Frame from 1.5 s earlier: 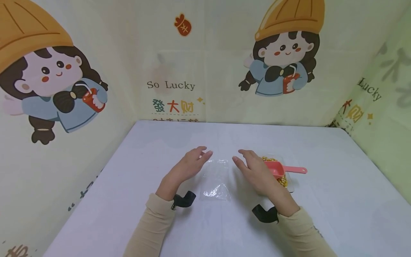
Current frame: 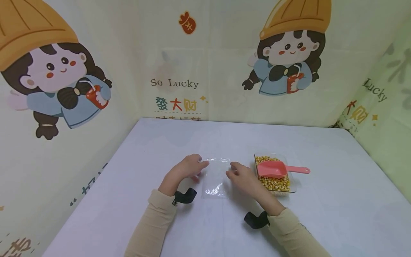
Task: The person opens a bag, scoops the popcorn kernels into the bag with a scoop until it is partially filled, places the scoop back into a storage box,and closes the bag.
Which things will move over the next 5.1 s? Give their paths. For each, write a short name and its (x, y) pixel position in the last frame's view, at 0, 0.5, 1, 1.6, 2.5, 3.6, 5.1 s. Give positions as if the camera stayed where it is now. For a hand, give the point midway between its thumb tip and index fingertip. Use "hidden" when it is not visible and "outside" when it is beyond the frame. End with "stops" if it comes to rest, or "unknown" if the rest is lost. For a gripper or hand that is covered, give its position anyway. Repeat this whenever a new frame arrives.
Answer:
clear plastic zip bag: (216, 178) (216, 177) (218, 177) (218, 172) (229, 166) (229, 162) (233, 156)
left hand: (204, 163) (205, 161) (207, 164) (213, 161) (225, 149) (224, 150) (240, 164)
right hand: (229, 170) (229, 168) (228, 167) (233, 162) (239, 156) (244, 150) (243, 153)

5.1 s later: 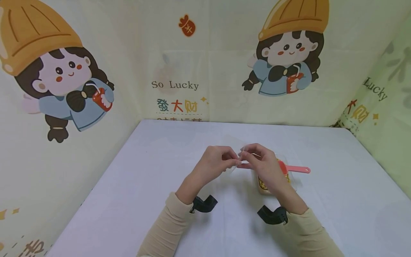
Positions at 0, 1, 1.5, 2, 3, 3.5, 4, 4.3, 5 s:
clear plastic zip bag: (232, 156) (235, 157) (238, 158) stops
left hand: (240, 164) (238, 160) (239, 158) (242, 160) (238, 159) (240, 157) (235, 155) (233, 154) (238, 156)
right hand: (242, 153) (241, 154) (241, 156) (241, 154) (243, 155) (242, 156) (245, 156) (251, 154) (247, 156)

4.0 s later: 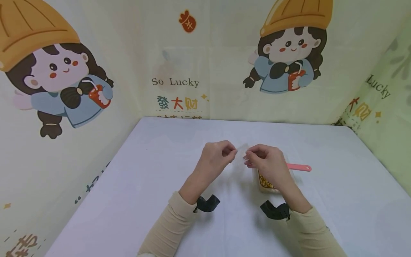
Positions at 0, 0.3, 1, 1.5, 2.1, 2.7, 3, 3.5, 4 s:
left hand: (236, 154) (233, 153) (239, 155) (237, 153) (230, 151) (240, 153) (246, 155) (253, 162) (249, 162)
right hand: (246, 154) (252, 153) (248, 155) (247, 155) (257, 151) (257, 152) (257, 152) (251, 156) (251, 158)

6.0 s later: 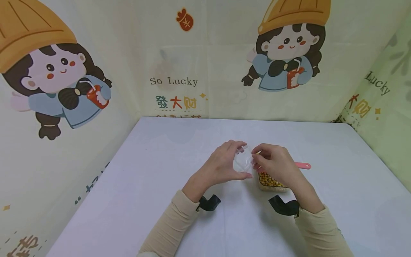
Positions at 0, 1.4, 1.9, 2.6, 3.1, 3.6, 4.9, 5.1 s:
pink plastic scoop: (298, 165) (298, 165) (298, 165) (282, 166) (281, 164) (280, 161) (292, 160) (293, 161)
right hand: (253, 158) (309, 145) (308, 155) (301, 168) (300, 160) (300, 151) (313, 149) (314, 148)

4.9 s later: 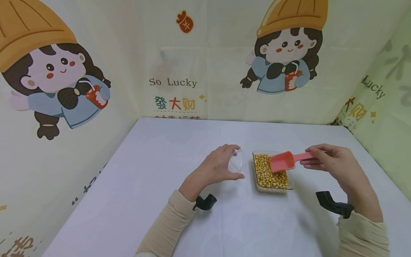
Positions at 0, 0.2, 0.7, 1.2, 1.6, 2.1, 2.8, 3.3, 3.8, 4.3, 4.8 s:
pink plastic scoop: (288, 160) (289, 160) (291, 161) (289, 163) (286, 164) (282, 164) (278, 165) (282, 165) (284, 163) (284, 162) (285, 159)
right hand: (310, 150) (311, 150) (311, 150) (309, 152) (305, 153) (297, 154) (293, 156) (301, 156) (304, 156) (306, 156) (308, 154)

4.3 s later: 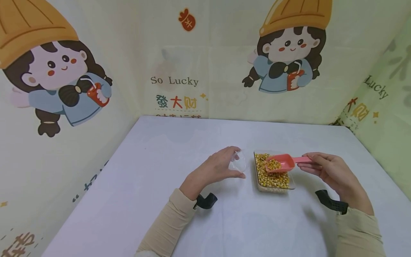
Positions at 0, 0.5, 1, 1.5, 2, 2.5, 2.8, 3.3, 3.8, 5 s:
pink plastic scoop: (286, 162) (287, 159) (284, 156) (271, 156) (264, 157) (264, 157) (265, 157) (271, 154) (283, 150) (294, 156)
scoopful of popcorn kernels: (273, 165) (275, 161) (271, 158) (259, 160) (252, 162) (221, 188) (221, 188) (221, 187) (222, 184) (223, 183)
right hand: (308, 156) (310, 155) (308, 150) (294, 149) (286, 148) (284, 148) (285, 148) (295, 145) (309, 144) (319, 148)

